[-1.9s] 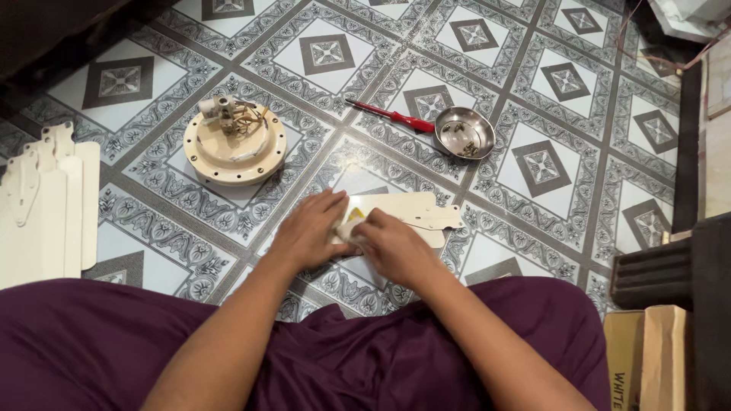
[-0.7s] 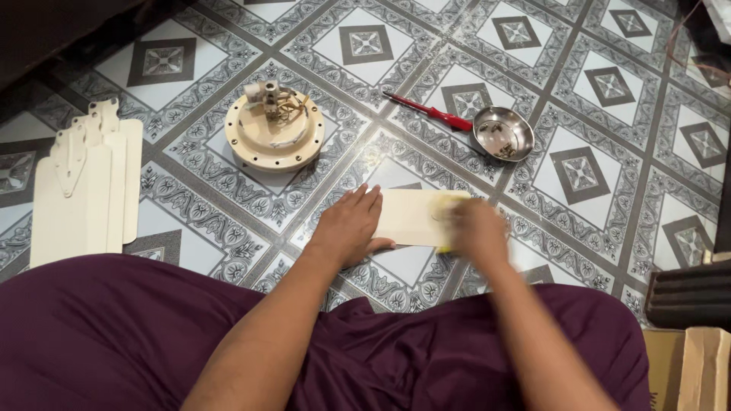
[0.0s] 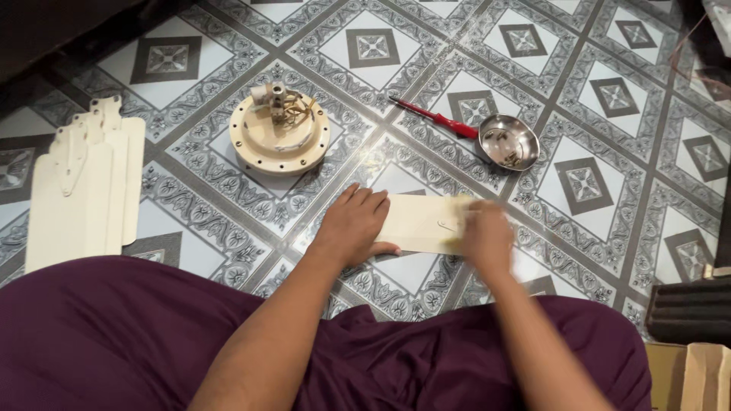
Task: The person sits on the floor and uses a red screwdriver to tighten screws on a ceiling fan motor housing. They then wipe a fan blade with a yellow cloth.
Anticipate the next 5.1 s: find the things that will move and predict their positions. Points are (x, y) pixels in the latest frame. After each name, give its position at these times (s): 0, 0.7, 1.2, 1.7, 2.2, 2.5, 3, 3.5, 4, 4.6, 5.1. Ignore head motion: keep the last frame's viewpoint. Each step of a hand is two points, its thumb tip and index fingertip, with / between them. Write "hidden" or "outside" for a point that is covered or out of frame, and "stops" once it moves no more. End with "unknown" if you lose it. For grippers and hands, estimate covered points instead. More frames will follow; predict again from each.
cream fan blade: (423, 224) (435, 226) (432, 207) (426, 169) (420, 155) (443, 126) (407, 167) (415, 146) (453, 147) (458, 131) (391, 104)
yellow-edged cloth: (459, 224) (509, 228) (530, 208) (418, 232) (417, 221) (457, 202) (475, 173) (471, 178) (463, 182) (463, 166) (445, 179)
left hand: (396, 254)/(384, 200) (400, 249)/(394, 203) (402, 193)/(396, 199) (387, 168)/(385, 176) (389, 165)/(383, 172) (429, 190)/(414, 172) (357, 112)/(364, 106) (357, 103)/(363, 95) (404, 142)/(405, 133) (419, 167)/(424, 141) (402, 155)/(382, 132)
right hand: (450, 243)/(462, 219) (519, 229)/(520, 217) (534, 219)/(545, 204) (421, 225)/(422, 207) (421, 210)/(413, 199) (455, 191)/(454, 170) (475, 172)/(471, 141) (478, 166)/(473, 162) (469, 167)/(459, 166) (463, 155)/(461, 148) (446, 168)/(436, 163)

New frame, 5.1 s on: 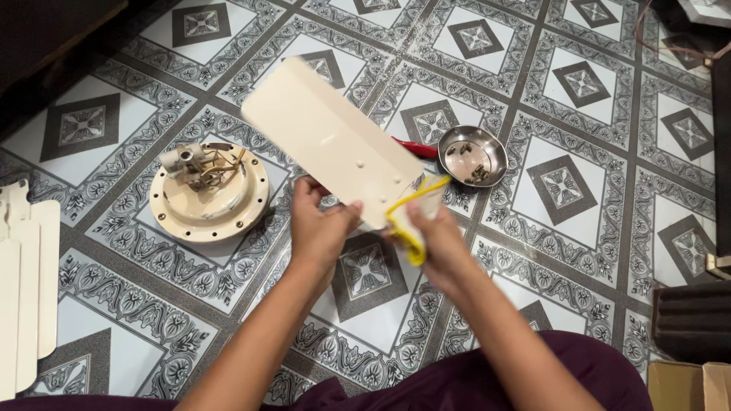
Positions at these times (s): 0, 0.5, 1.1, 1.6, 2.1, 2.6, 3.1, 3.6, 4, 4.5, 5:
cream fan blade: (336, 144) (399, 181) (415, 194) (437, 207) (431, 209) (364, 170) (416, 201) (395, 211) (370, 184) (379, 198) (379, 215)
yellow-edged cloth: (413, 213) (496, 187) (375, 205) (369, 194) (350, 207) (367, 205) (474, 208) (339, 217) (370, 202) (385, 193) (396, 215)
left hand: (356, 202)/(330, 178) (314, 166)/(331, 159) (331, 186)/(344, 179) (349, 188)/(362, 182) (344, 184)/(359, 181) (288, 163)/(307, 159) (360, 171)/(369, 163) (325, 185)/(339, 186) (302, 174)/(315, 169) (323, 180)/(337, 175) (337, 174)/(354, 171)
right hand: (411, 203)/(401, 196) (498, 177)/(510, 166) (385, 205)/(401, 160) (382, 207)/(383, 161) (367, 217)/(369, 170) (357, 234)/(369, 178) (438, 212)/(441, 179) (343, 240)/(345, 189) (373, 222)/(377, 181) (388, 208)/(391, 171) (416, 185)/(418, 156)

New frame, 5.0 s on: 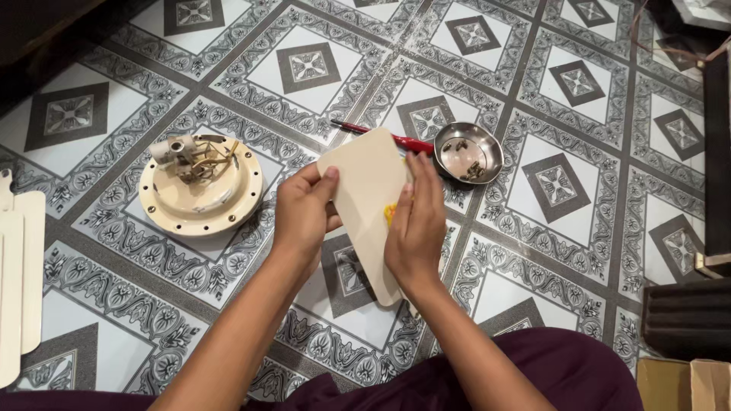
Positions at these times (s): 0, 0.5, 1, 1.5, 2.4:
cream fan blade: (375, 211) (410, 271) (371, 205) (297, 151) (357, 192)
yellow-edged cloth: (392, 212) (372, 170) (412, 205) (342, 160) (349, 92)
left hand: (333, 169)/(350, 167) (391, 194)/(399, 206) (295, 158)/(318, 151) (232, 143)/(259, 125) (332, 138)/(340, 130)
right hand: (412, 182)/(415, 153) (387, 171)/(385, 158) (426, 154)/(420, 170) (343, 90)/(361, 140) (348, 43)/(343, 29)

